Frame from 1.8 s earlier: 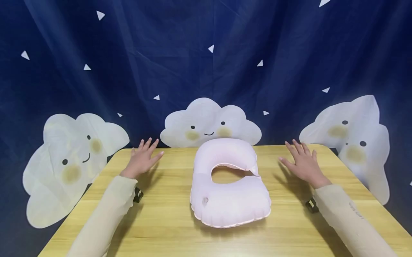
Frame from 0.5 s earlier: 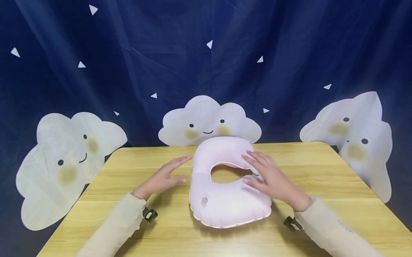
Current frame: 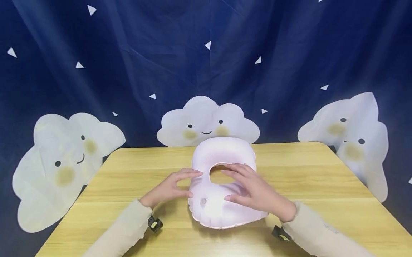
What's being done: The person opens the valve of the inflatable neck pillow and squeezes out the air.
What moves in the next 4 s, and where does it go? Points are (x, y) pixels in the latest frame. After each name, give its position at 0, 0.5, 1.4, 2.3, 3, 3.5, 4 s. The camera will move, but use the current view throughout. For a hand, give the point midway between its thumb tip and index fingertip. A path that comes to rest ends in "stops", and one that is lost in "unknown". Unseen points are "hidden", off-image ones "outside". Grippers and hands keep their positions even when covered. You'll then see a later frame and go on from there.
left hand: (196, 185) (199, 193) (203, 199) (205, 199) stops
right hand: (222, 186) (212, 195) (203, 204) stops

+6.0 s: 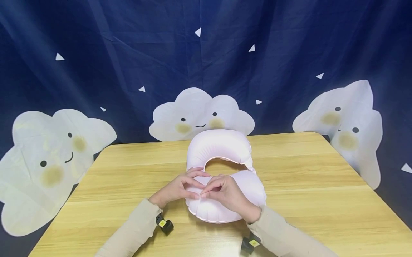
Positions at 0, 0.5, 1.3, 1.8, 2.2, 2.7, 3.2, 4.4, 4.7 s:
right hand: (200, 196) (201, 197) (203, 198) (203, 199) (205, 204) (207, 201) stops

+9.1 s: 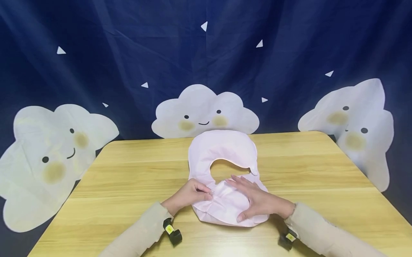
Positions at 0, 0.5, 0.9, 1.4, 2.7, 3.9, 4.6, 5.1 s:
right hand: (231, 201) (231, 199) (229, 200) (229, 203) (232, 199) (217, 201) (215, 202) (224, 181)

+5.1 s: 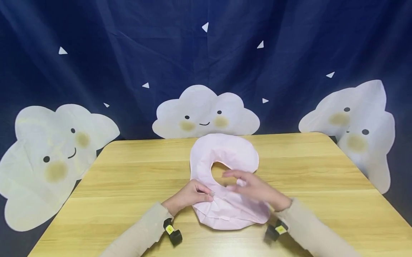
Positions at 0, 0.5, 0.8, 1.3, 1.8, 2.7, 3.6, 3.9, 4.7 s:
right hand: (224, 182) (231, 141) (226, 140) (225, 141) (225, 143) (224, 146) (224, 148) stops

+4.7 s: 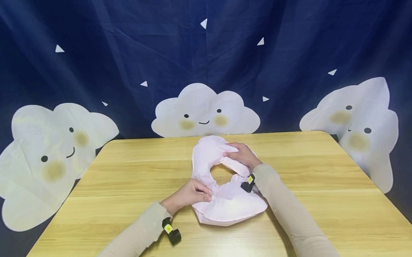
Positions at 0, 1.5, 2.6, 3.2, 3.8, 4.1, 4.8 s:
right hand: (224, 150) (222, 152) (216, 133) (201, 142) (196, 151) (195, 153) (195, 156)

